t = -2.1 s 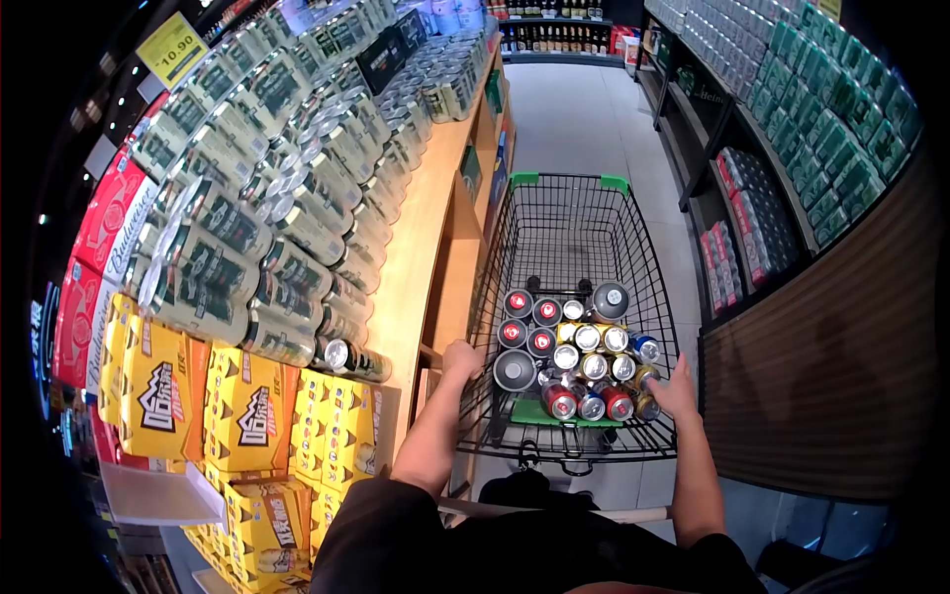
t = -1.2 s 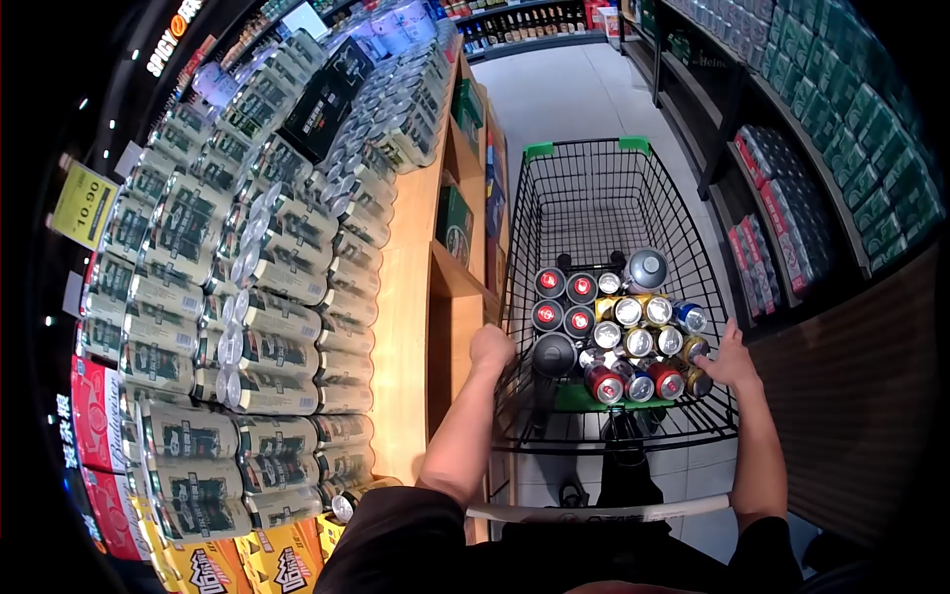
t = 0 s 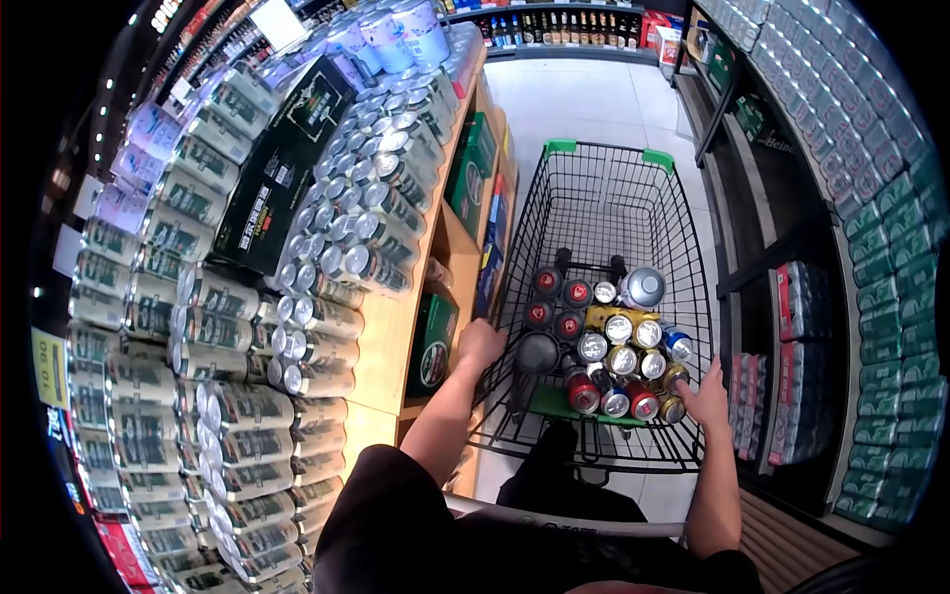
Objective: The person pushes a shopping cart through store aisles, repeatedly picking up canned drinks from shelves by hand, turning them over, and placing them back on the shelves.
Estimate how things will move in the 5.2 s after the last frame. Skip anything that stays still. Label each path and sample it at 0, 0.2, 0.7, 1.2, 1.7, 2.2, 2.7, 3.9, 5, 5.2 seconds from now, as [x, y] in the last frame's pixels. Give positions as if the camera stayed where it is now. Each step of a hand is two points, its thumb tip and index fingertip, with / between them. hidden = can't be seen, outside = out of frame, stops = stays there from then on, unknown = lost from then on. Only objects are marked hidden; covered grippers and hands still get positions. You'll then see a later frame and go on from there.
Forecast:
black wire shopping cart with green corners: [601, 294] [597, 254] [597, 184] [598, 117] [574, 71] [564, 46] [558, 32] [529, 11] [522, 4] [531, 5]
green and cream Harbin beer can: [617, 330] [617, 286] [614, 203] [608, 129] [590, 82] [578, 55] [572, 36] [537, 15] [524, 8] [531, 7]
gold Harbin beer can: [647, 334] [646, 290] [640, 206] [629, 128] [608, 80] [594, 53] [586, 33] [547, 11] [524, 3] [529, 2]
left hand: [504, 332]/[486, 334] [511, 284]/[493, 295] [515, 214]/[495, 225] [524, 152]/[510, 162] [522, 103]/[509, 113] [518, 70]/[504, 77] [518, 48]/[511, 55] [503, 38]/[498, 45] [534, 29]/[536, 35] [553, 28]/[556, 33]
right hand: [682, 385]/[720, 356] [682, 340]/[717, 311] [678, 243]/[705, 214] [667, 146]/[684, 127] [640, 90]/[655, 79] [625, 63]/[638, 54] [614, 42]/[626, 35] [570, 8]/[573, 4] outside outside

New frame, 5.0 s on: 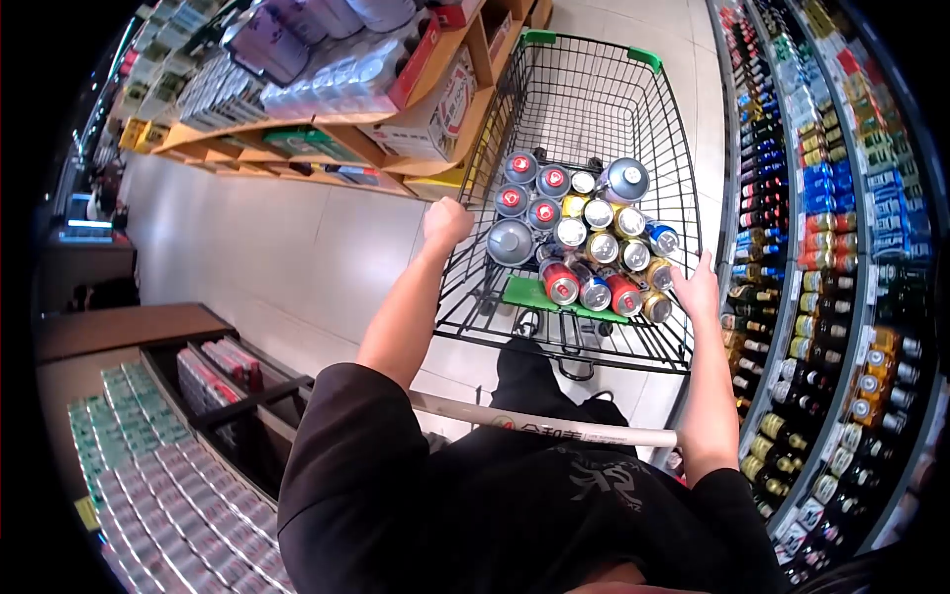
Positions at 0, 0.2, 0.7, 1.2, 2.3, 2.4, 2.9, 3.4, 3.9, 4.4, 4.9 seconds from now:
black wire shopping cart with green corners: [576, 200] [589, 232] [589, 324] [514, 374] [302, 327] [288, 320] [278, 241] [228, 189] [199, 187] stops
large lilac swan beer can with handle: [270, 45] [270, 45] [270, 45] [270, 45] [270, 45] [270, 45] [270, 45] [270, 45] [264, 38] [257, 64] [232, 60]
green and cream Harbin beer can: [598, 214] [609, 237] [606, 327] [539, 381] [324, 310] [306, 306] [274, 247] hidden hidden hidden hidden
gold Harbin beer can: [628, 223] [641, 240] [636, 316] [565, 357] [332, 288] [312, 284] [283, 223] hidden hidden hidden hidden
left hand: [464, 213]/[454, 217] [477, 259]/[464, 262] [491, 392]/[488, 398] [465, 453]/[464, 460] [319, 396]/[322, 396] [309, 385]/[310, 386] [276, 346]/[282, 351] [193, 190]/[189, 193] [245, 8]/[241, 13] [207, 49]/[210, 43] [153, 82]/[166, 71]
right hand: [675, 268]/[702, 252] [688, 276]/[711, 255] [690, 328]/[706, 300] [629, 351]/[636, 311] [474, 253]/[479, 207] [438, 258]/[454, 231] [364, 191]/[381, 165] [340, 147]/[330, 146] [302, 72]/[307, 77] [287, 42]/[284, 56] outside/[243, 34]

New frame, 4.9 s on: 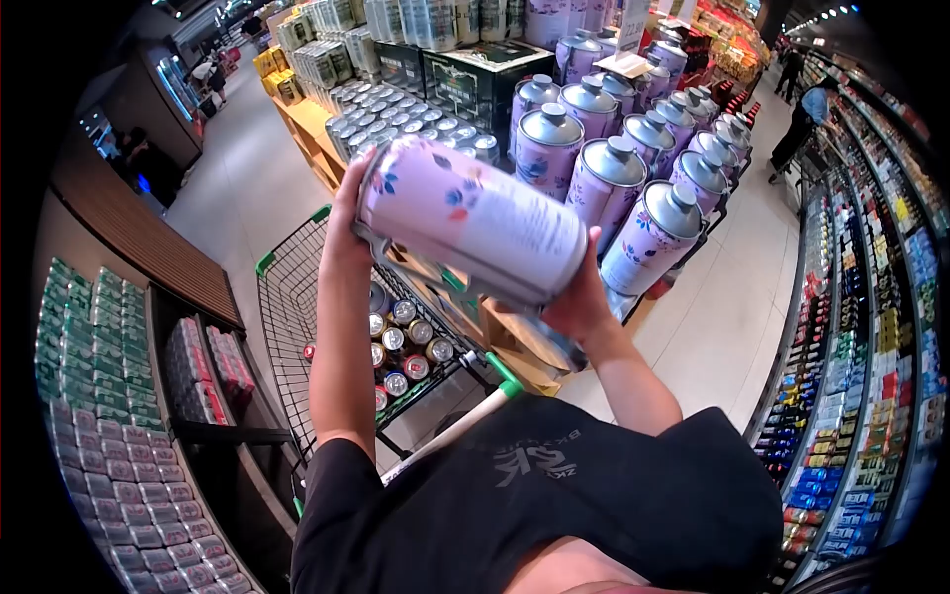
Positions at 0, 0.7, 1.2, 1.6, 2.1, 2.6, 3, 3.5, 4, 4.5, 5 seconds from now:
black wire shopping cart with green corners: [371, 327] [371, 327] [371, 327] [371, 327] [371, 327] [371, 327] [371, 327] [371, 327] [371, 327] [331, 331] [280, 334]
large lilac swan beer can with handle: [472, 220] [501, 154] [449, 247] [454, 225] [476, 219] [470, 162] [483, 179] [498, 191] [503, 186] [500, 195] [500, 195]
left hand: [360, 150]/[385, 147] [479, 301]/[406, 143] [329, 267]/[400, 207] [371, 245]/[419, 195] [368, 233]/[420, 196] [473, 230]/[434, 161] [483, 228]/[449, 178] [494, 226]/[456, 175] [501, 232]/[451, 177] [303, 430]/[282, 427] [291, 440]/[280, 422]
right hand: [600, 229]/[519, 220] [533, 319]/[598, 207] [590, 289]/[485, 279] [495, 365]/[557, 247] [569, 293]/[494, 268] [480, 246]/[498, 142] [481, 216]/[493, 142] [497, 216]/[512, 153] [512, 243]/[522, 213] [418, 336]/[427, 303] [414, 303]/[409, 284]

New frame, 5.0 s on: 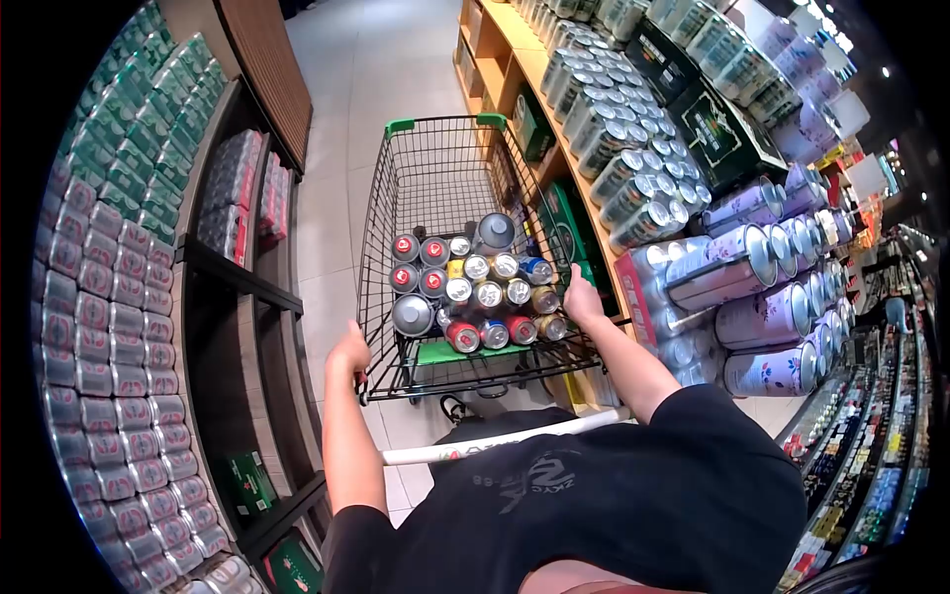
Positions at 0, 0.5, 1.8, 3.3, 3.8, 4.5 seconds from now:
black wire shopping cart with green corners: [460, 249] [446, 215] [425, 92] [410, 39] stops
green and cream Harbin beer can: [475, 269] [465, 225] [431, 77] hidden hidden outside
gold Harbin beer can: [503, 267] [496, 229] [456, 92] hidden hidden hidden
left hand: [352, 350]/[343, 319] [354, 291]/[343, 278] [355, 116]/[349, 118] [359, 40]/[355, 41] [356, 39]/[353, 42] outside
right hand: [570, 287]/[575, 265] [562, 241]/[563, 227] [498, 84]/[502, 76] [417, 31]/[411, 28] [415, 20]/[411, 19] outside

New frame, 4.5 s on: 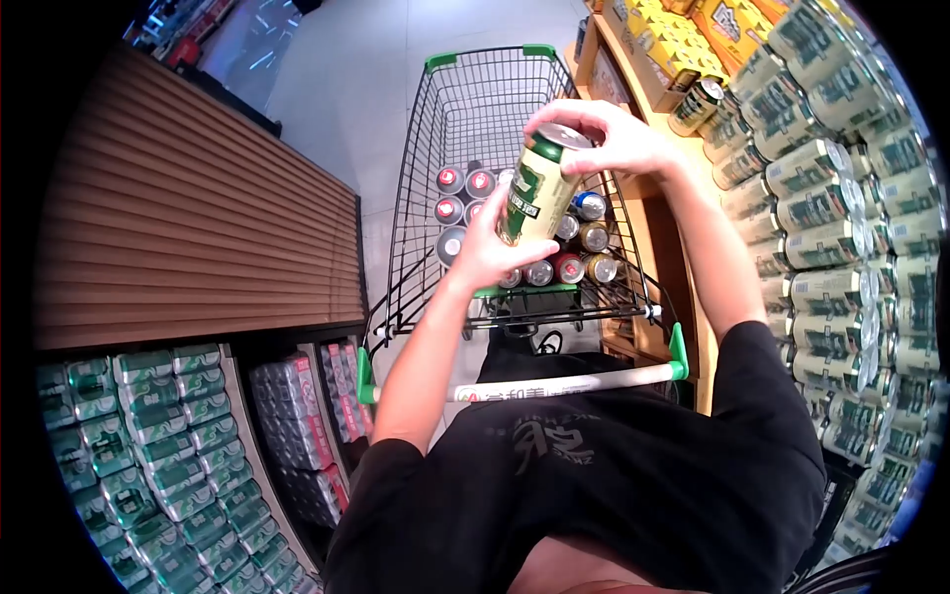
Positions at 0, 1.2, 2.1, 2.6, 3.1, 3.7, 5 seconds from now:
black wire shopping cart with green corners: [497, 181] [497, 181] [497, 181] [497, 181] [507, 158] [490, 115] [474, 24]
green and cream Harbin beer can: [540, 186] [608, 229] [721, 141] [708, 127] stops
gold Harbin beer can: hidden [549, 197] [549, 197] [549, 197] [548, 162] [527, 116] [495, 23]
left hand: [557, 248]/[536, 179] [576, 228]/[622, 237] [702, 174]/[701, 146] [690, 157]/[690, 132] [394, 175]/[385, 169] [390, 159]/[370, 146] [397, 37]/[385, 31]
right hand: [562, 168]/[531, 137] [650, 180]/[619, 182] [703, 137]/[737, 129] [700, 161]/[719, 157] [605, 208]/[621, 166] [589, 141]/[596, 124] [524, 27]/[536, 20]

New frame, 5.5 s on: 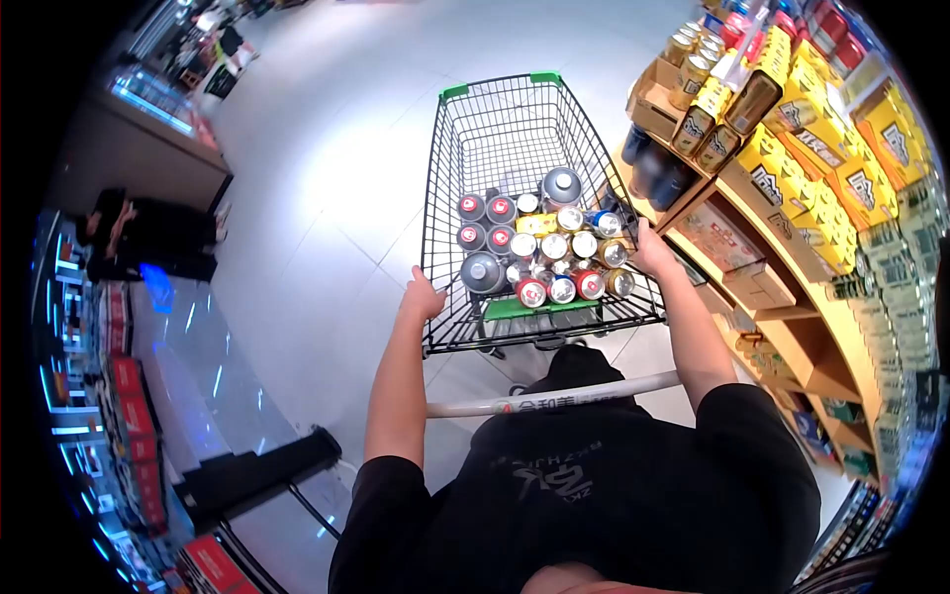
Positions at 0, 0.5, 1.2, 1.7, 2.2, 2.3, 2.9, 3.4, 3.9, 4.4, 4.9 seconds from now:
black wire shopping cart with green corners: [527, 211] [515, 162] [516, 114] [524, 99] [534, 88] [537, 87] stops
gold Harbin beer can: [568, 220] [547, 172] [536, 112] [538, 85] [555, 90] [558, 90] [554, 35] [542, 33] [539, 26] [546, 28] [572, 41]
left hand: [444, 294]/[415, 269] [421, 221]/[399, 198] [422, 131]/[409, 116] [433, 91]/[424, 79] [456, 77]/[443, 67] [457, 76]/[444, 66] [534, 34]/[545, 17] [530, 16]/[550, 36] [527, 14]/[546, 24] [532, 16]/[551, 25] [552, 23]/[566, 37]
right hand: [636, 251]/[642, 231] [603, 204]/[613, 180] [586, 144]/[596, 130] [576, 117]/[595, 107] [543, 85]/[556, 80] [546, 85]/[558, 80] [570, 20]/[570, 28] [581, 10]/[557, 8] [573, 3]/[552, 7] [578, 9]/[566, 10] [590, 25]/[607, 38]

